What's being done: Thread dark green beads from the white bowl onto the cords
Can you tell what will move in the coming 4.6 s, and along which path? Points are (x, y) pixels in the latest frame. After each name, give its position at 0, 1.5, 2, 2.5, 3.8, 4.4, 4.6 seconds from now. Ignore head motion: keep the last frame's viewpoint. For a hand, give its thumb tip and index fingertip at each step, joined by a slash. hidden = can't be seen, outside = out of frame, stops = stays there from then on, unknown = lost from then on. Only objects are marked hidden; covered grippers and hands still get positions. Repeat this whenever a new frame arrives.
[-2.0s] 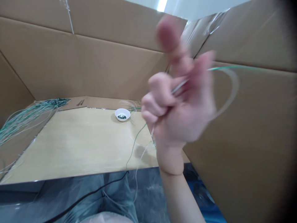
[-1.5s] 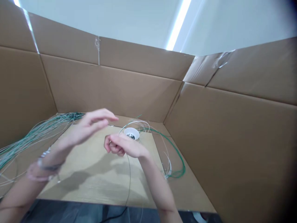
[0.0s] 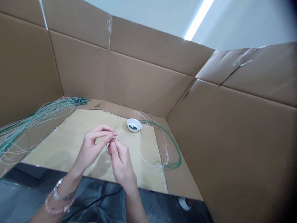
green and white cord pair: (114, 136) (111, 67) (108, 151) (108, 157) (107, 209) (110, 201) (112, 184)
right hand: (112, 141)/(110, 154) (105, 125)/(101, 136) (136, 114)/(133, 118) (113, 155)/(112, 167) (117, 152)/(108, 158) (93, 161)/(94, 169) (122, 130)/(123, 128)

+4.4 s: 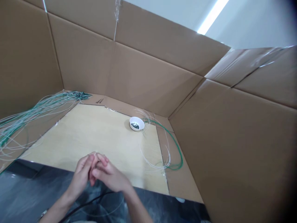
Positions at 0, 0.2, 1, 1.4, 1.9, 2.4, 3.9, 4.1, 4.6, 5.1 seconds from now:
green and white cord pair: (114, 208) (115, 188) (110, 189) stops
white bowl of beads: (136, 124) (136, 123) (111, 139) stops
left hand: (94, 153)/(96, 166) (78, 145)/(75, 160) (102, 144)/(98, 135) (107, 149)/(107, 144) (106, 147)/(105, 145) (105, 145)/(103, 143) stops
right hand: (96, 164)/(96, 171) (125, 129)/(126, 127) (108, 148)/(110, 145) (106, 144)/(108, 140) (105, 141)/(107, 140) (120, 124)/(121, 124) (106, 139)/(108, 137) (106, 139)/(108, 137) (117, 127)/(118, 126) (124, 126)/(125, 125)

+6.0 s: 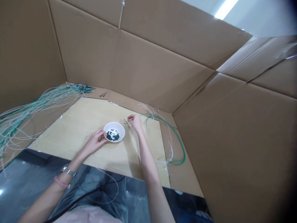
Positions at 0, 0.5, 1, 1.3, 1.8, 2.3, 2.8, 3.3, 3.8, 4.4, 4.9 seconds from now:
right hand: (124, 120)/(126, 119) (109, 134)/(110, 132) (107, 133)/(109, 132) (109, 130)/(111, 129) (125, 119)/(126, 118) unknown

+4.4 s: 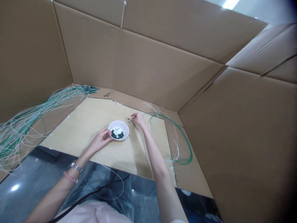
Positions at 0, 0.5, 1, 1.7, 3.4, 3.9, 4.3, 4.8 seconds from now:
right hand: (129, 118)/(131, 117) (126, 117)/(127, 115) (110, 135)/(112, 133) (129, 118)/(131, 117) unknown

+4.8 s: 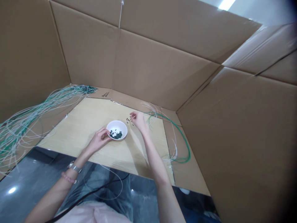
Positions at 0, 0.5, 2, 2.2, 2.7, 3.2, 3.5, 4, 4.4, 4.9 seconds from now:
green and white cord pair: (118, 177) (119, 178) outside outside outside (120, 220) (121, 208) (123, 165) (129, 154) (130, 153)
white bowl of beads: (117, 130) (117, 119) (117, 112) stops
left hand: (112, 137)/(110, 135) (107, 133)/(101, 121) (107, 193)/(107, 181) (114, 198)/(110, 192) (121, 192)/(116, 189) (122, 184)/(119, 182) (119, 175)/(120, 173) (124, 146)/(125, 150) (135, 117)/(134, 119) (130, 122)/(129, 121)
right hand: (126, 120)/(127, 117) (115, 127)/(115, 124) outside (145, 213)/(137, 215) (118, 185)/(115, 182) (120, 177)/(118, 179) (120, 174)/(117, 176) (125, 147)/(123, 150) (136, 118)/(134, 120) (137, 124)/(136, 125)

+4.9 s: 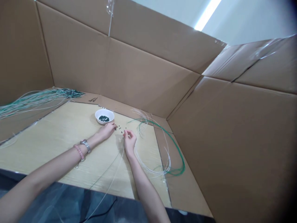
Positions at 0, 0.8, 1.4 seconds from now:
green and white cord pair: (116, 166) (111, 172) (111, 172)
right hand: (125, 129)/(124, 131) (117, 132)/(116, 132) (116, 133)/(116, 133)

